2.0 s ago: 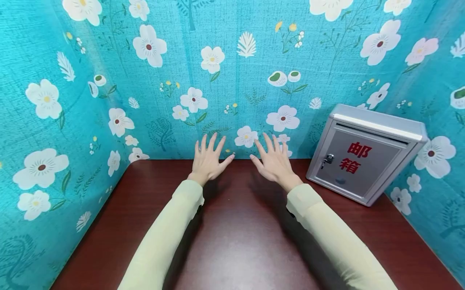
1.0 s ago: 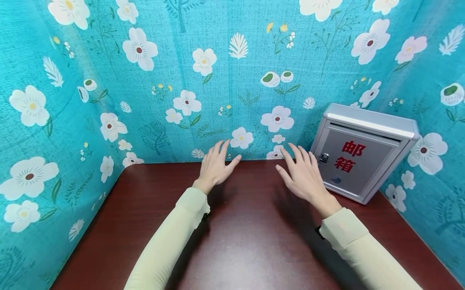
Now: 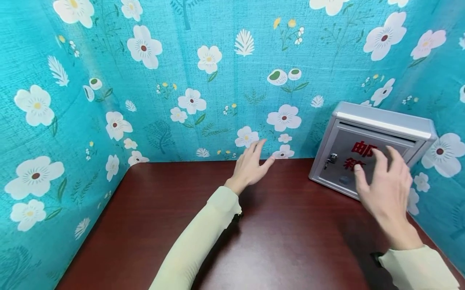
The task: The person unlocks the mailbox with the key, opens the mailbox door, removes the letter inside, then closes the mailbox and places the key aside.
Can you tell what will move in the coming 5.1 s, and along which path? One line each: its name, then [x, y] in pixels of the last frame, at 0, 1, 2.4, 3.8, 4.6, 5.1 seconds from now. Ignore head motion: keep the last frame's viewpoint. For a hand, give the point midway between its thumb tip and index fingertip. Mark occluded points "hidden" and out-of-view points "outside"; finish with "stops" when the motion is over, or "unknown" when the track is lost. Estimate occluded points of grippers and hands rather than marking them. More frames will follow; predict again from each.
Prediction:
silver metal mailbox: [369, 151] [369, 151] [369, 153] [363, 154] [355, 141] [330, 132]
left hand: [275, 147] [307, 137] [332, 143] [327, 141] [316, 130] [293, 126]
right hand: [373, 158] [412, 167] [405, 164] [403, 165] [390, 152] [362, 141]

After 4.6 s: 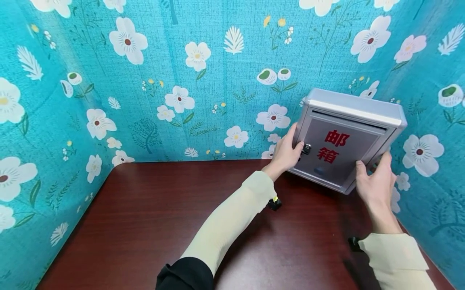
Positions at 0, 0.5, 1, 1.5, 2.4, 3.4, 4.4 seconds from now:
silver metal mailbox: [342, 141] [318, 132] [292, 130] [268, 128] [240, 134] [238, 141] [238, 142]
left hand: [305, 131] [282, 125] [259, 125] [237, 126] [213, 136] [212, 143] [213, 145]
right hand: [376, 152] [349, 142] [322, 136] [298, 132] [271, 136] [270, 140] [270, 142]

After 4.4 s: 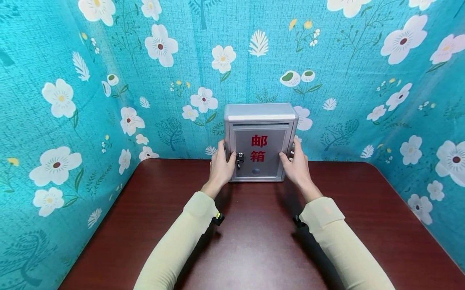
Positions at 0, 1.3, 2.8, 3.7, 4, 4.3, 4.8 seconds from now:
left hand: [234, 144] [243, 104] unknown
right hand: [291, 144] [293, 149] [244, 161] stops

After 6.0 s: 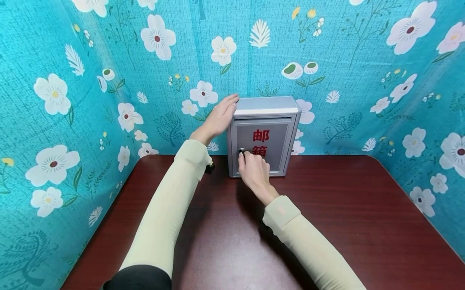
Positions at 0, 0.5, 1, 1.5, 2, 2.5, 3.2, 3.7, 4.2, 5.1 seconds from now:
keys with black heads: [243, 153] [243, 153] [243, 153] [243, 155] [244, 158] [246, 162] [251, 169] [260, 176] [270, 184] [287, 189]
right hand: [246, 158] [246, 156] [246, 159] [246, 161] [247, 164] [248, 166] [254, 174] [263, 179] [270, 183] [288, 188]

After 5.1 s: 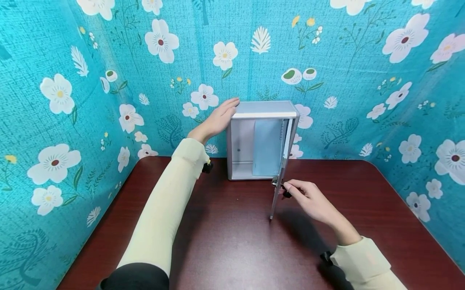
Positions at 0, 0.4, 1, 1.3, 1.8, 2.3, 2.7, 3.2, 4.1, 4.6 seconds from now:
keys with black heads: [286, 192] [293, 192] [306, 192] [313, 192] hidden hidden hidden hidden hidden hidden
right hand: [287, 190] [294, 191] [305, 186] [311, 184] [319, 181] [322, 179] stops

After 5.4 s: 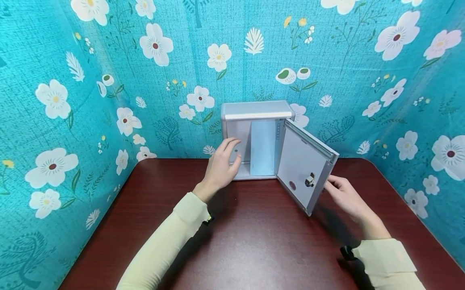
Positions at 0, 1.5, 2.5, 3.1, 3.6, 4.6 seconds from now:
left hand: [245, 146] [256, 150] [258, 150] [262, 151] [261, 149] [253, 147]

